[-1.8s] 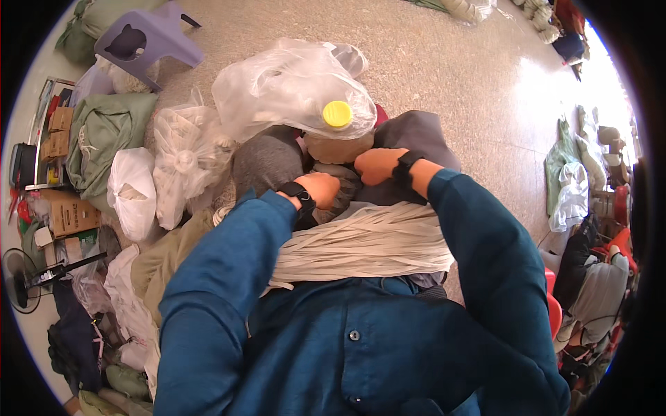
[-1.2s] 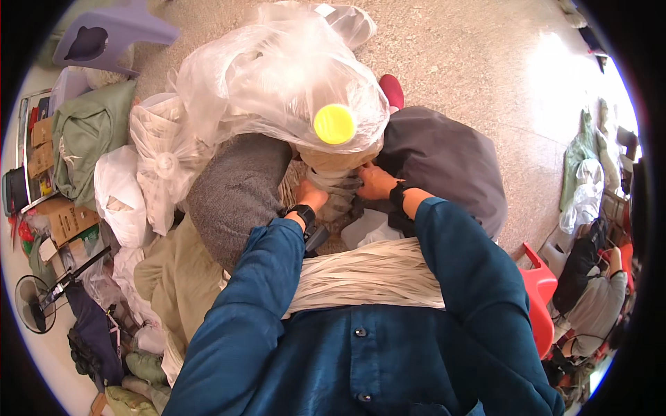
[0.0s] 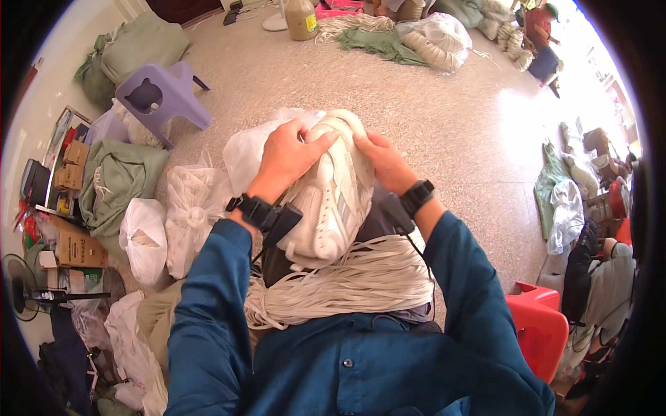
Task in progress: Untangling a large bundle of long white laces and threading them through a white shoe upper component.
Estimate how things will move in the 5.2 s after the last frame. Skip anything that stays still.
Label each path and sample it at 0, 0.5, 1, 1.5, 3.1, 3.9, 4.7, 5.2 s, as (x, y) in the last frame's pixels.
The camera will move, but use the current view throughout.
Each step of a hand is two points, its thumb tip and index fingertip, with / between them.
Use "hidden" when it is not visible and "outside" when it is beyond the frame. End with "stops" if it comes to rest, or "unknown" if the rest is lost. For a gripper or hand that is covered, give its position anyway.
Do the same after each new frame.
stack of white shoe uppers: (331, 189) (338, 185) (333, 182) (336, 184) (340, 192) (346, 189) (345, 192) (340, 184)
single white shoelace: hidden hidden hidden hidden (324, 225) (347, 210) (353, 222) (373, 209)
left hand: (332, 138)/(310, 144) (327, 184)/(313, 164) (318, 218)/(309, 191) (315, 221)/(306, 195) (213, 205)/(212, 209) (312, 220)/(309, 200) (318, 234)/(325, 217) (349, 209)/(341, 199)
right hand: (355, 140)/(346, 140) (352, 223)/(360, 179) (349, 217)/(347, 180) (371, 236)/(373, 234) (441, 237)/(437, 259) (394, 220)/(389, 218) (360, 234)/(359, 231) (378, 211)/(371, 206)

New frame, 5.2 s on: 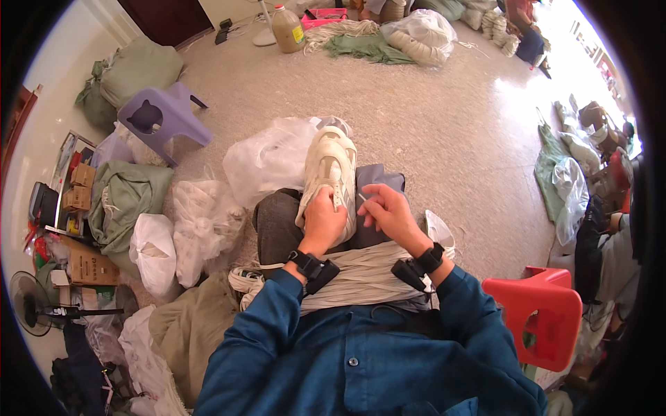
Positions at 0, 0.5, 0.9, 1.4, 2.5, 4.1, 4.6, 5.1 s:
single white shoelace: (363, 200) (354, 194) (350, 198) (351, 202) (331, 190) (374, 214) (362, 208) (356, 190)
left hand: (342, 203)/(335, 195) (351, 213)/(343, 196) (353, 214)/(346, 196) (352, 219)/(349, 201) (316, 216)/(328, 214) (321, 222)/(325, 228) (342, 205)/(342, 206) (339, 200)/(338, 200)
right hand: (368, 201)/(362, 198) (355, 189)/(355, 189) (352, 190)/(355, 190) (350, 190)/(356, 189) (365, 197)/(356, 192) (438, 205)/(436, 214) (383, 204)/(378, 194) (349, 205)/(349, 201)

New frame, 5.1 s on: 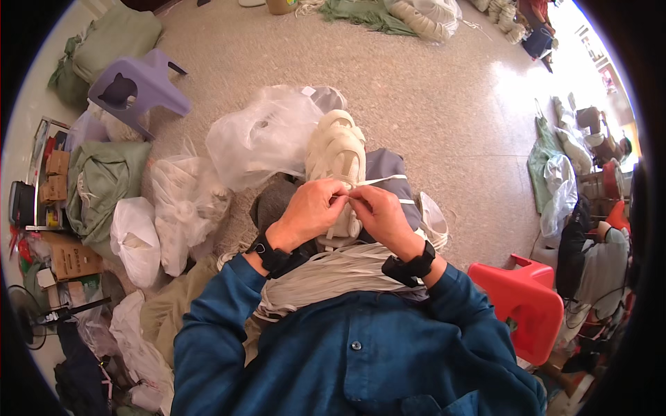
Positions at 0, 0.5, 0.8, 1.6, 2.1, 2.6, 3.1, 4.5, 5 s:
single white shoelace: (364, 185) (356, 186) (345, 184) (342, 182) (341, 180) (342, 179) (343, 181) (344, 165) (380, 169)
left hand: (345, 197)/(343, 195) (339, 209)/(337, 207) (341, 218)/(340, 214) (331, 187)/(325, 177) (331, 185)/(326, 178) (333, 186)/(331, 177) (331, 178)/(331, 176) (279, 150)/(288, 137) (329, 169)/(330, 169)
right hand: (356, 202)/(355, 197) (359, 190)/(361, 190) (357, 186)/(360, 188) (353, 186)/(357, 187) (349, 184)/(354, 185) (350, 184)/(353, 183) (347, 193)/(352, 184) (373, 129)/(370, 124) (486, 162)/(479, 160)

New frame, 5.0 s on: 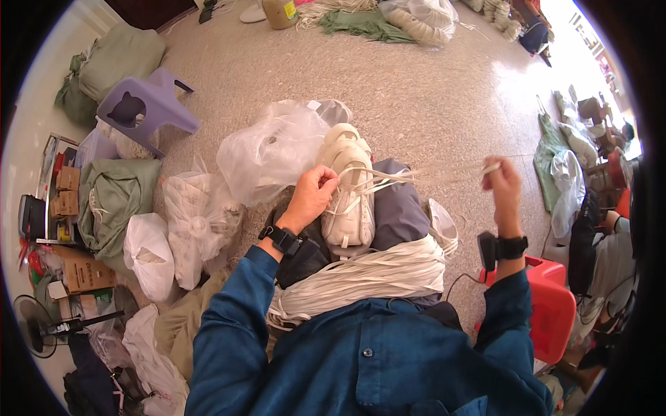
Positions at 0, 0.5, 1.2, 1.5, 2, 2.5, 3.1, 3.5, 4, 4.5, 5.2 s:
stack of white shoe uppers: (348, 187) (347, 186) (345, 179) (348, 182) (351, 178) (348, 177) (348, 173) (347, 174) (348, 175) (348, 189) (346, 188)
single white shoelace: (385, 179) (382, 182) (371, 181) (374, 183) (376, 181) (372, 181) (374, 180) (384, 180) (387, 182) (377, 219) (339, 207)
left hand: (336, 181)/(337, 182) (337, 187)/(335, 186) (336, 200)/(333, 181) (332, 198)/(329, 182) (326, 199)/(326, 190) (329, 198)/(329, 193) (331, 195)/(333, 194) (333, 192)/(331, 190) (335, 193)/(331, 191) (342, 224)/(334, 215) (324, 240)/(326, 238)
right hand: (488, 164)/(482, 163) (442, 215)/(438, 204) (350, 221)/(346, 211) (353, 225)/(343, 210) (350, 226)/(346, 215) (352, 216)/(347, 206) (341, 200)/(343, 198) (339, 208)/(342, 207) (352, 203)/(351, 216) (443, 220)/(435, 228) (333, 226)/(332, 222)

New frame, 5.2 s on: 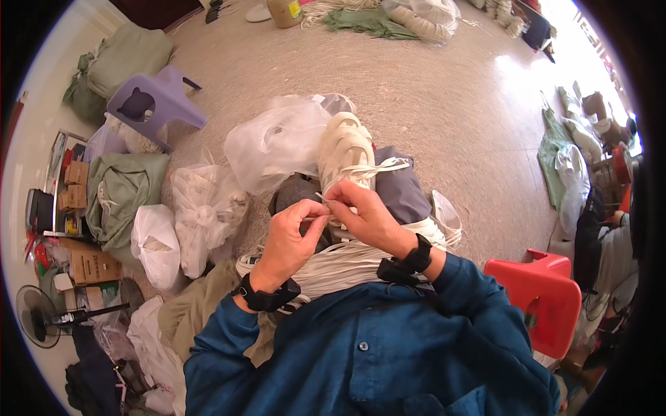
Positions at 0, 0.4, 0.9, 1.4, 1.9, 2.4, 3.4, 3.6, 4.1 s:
single white shoelace: (338, 184) (333, 188) (355, 177) (402, 192) (444, 195) (357, 192) (363, 211) (352, 196) (404, 221)
left hand: (324, 215)/(326, 214) (313, 210)/(316, 200) (332, 202)/(335, 192) (363, 195)/(329, 168) (403, 215)/(395, 180) (389, 238)/(387, 234) (411, 282)/(408, 283) (380, 233)/(374, 231) (394, 240)/(388, 238)
right hand: (333, 203)/(333, 199) (332, 209)/(331, 207) (360, 203)/(357, 199) (506, 194)/(502, 188) (591, 184)/(583, 172) (381, 166)/(382, 161) (372, 155)/(363, 155) (383, 228)/(372, 217) (444, 176)/(440, 173)

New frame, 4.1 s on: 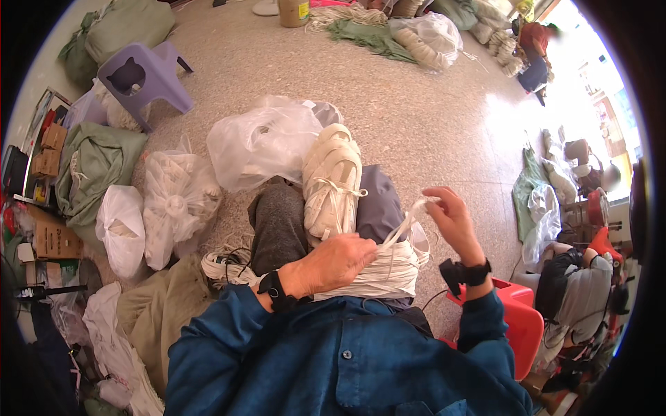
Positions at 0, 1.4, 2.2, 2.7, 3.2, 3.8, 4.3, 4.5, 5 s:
single white shoelace: (385, 241) (341, 213) (335, 221) (332, 217) (331, 215) (333, 212) (334, 218) (335, 222) (334, 225)
right hand: (429, 203)/(426, 199) (368, 197)/(366, 205) (338, 183)/(335, 178) (340, 186)/(337, 181) (334, 194)/(333, 191) (339, 157)/(336, 150) (337, 185)/(336, 179) (330, 180)/(327, 175) (342, 168)/(351, 153)

